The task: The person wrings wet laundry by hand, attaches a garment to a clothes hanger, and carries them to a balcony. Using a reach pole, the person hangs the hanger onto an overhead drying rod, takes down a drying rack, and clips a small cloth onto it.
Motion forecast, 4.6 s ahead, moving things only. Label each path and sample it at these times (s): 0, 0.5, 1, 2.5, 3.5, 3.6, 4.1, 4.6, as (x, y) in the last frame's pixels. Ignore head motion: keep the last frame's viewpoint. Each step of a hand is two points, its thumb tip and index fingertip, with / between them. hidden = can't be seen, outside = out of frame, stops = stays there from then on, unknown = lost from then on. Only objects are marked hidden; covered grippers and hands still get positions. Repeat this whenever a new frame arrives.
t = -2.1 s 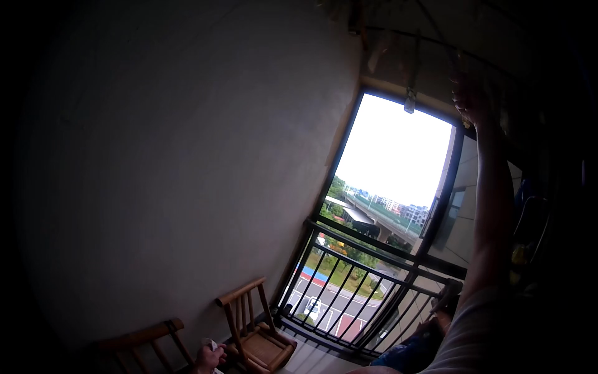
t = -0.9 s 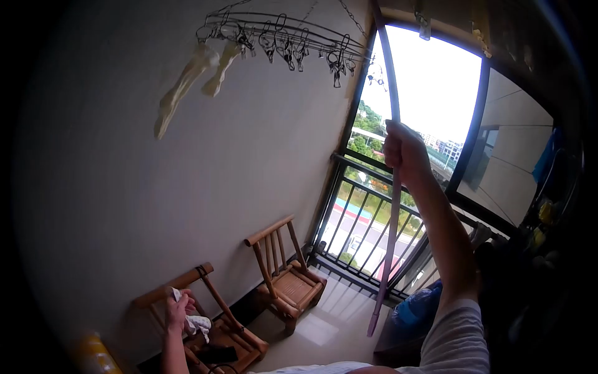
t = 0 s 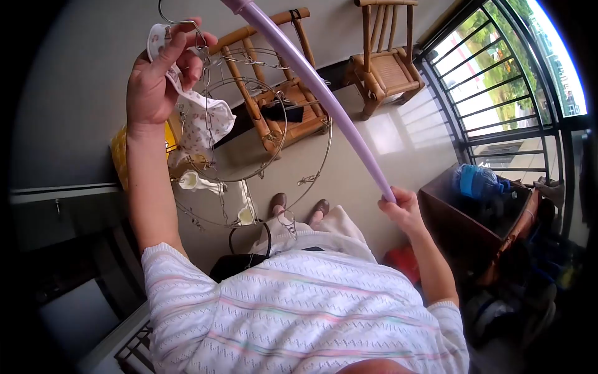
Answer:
purple reach pole: (344, 122) (301, 126) (317, 94) (92, 157) (103, 138) (104, 147) stops
round metal clip drying rack: (250, 140) (164, 123) (135, 239) (104, 226) stops
small white patterned cloth: (198, 114) (130, 156) (113, 253) (86, 230) (77, 238) (74, 240) (89, 213) (125, 219)
left hand: (175, 31)/(198, 22) (95, 131)/(103, 122) (79, 237)/(79, 233) (69, 217)/(71, 216) (63, 239)/(65, 237) (61, 249)/(62, 243) (77, 234)/(79, 227) (114, 218)/(114, 204)
right hand: (382, 204)/(387, 209) (341, 212)/(341, 214) (265, 154)/(262, 151) (61, 133)/(65, 131) (101, 158)/(106, 155) (101, 165)/(105, 163) (95, 201)/(94, 201) (147, 219)/(139, 217)

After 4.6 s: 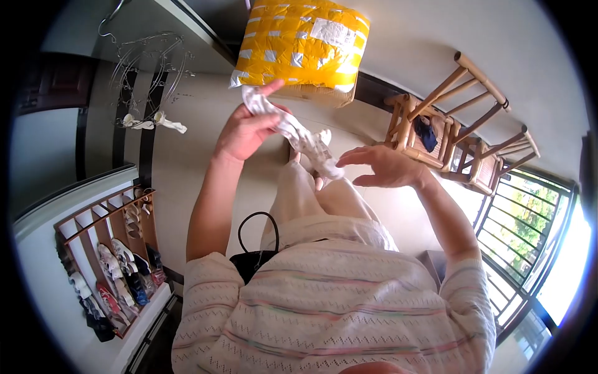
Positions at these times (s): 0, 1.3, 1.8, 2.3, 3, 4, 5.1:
small white patterned cloth: (299, 136) (171, 134) (176, 130) (179, 123) (173, 129) stops
left hand: (275, 116)/(282, 88) (175, 140)/(178, 140) (170, 121)/(177, 120) (176, 116)/(180, 114) (167, 119)/(171, 117) (167, 128)/(169, 121) (169, 127)/(169, 121)
right hand: (356, 178)/(337, 161) (172, 135)/(173, 128) (177, 115)/(179, 111) (173, 102)/(178, 101) (168, 108)/(171, 112) (166, 116)/(171, 116) (167, 115)/(170, 116)

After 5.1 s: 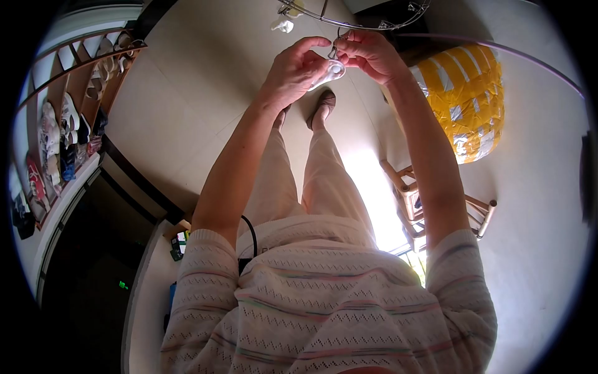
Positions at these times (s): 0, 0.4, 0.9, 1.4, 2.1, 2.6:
small white patterned cloth: (329, 73) (331, 69) (324, 72) (303, 77) (327, 111) (299, 102)
left hand: (328, 63)/(329, 48) (328, 58)/(329, 44) (331, 57)/(333, 44) (310, 50)/(317, 37) (319, 113)/(325, 115) (275, 95)/(279, 96)
right hand: (342, 44)/(337, 44) (344, 42)/(338, 44) (331, 90)/(310, 73) (335, 107)/(332, 100) (322, 141)/(314, 129) (351, 152)/(354, 154)

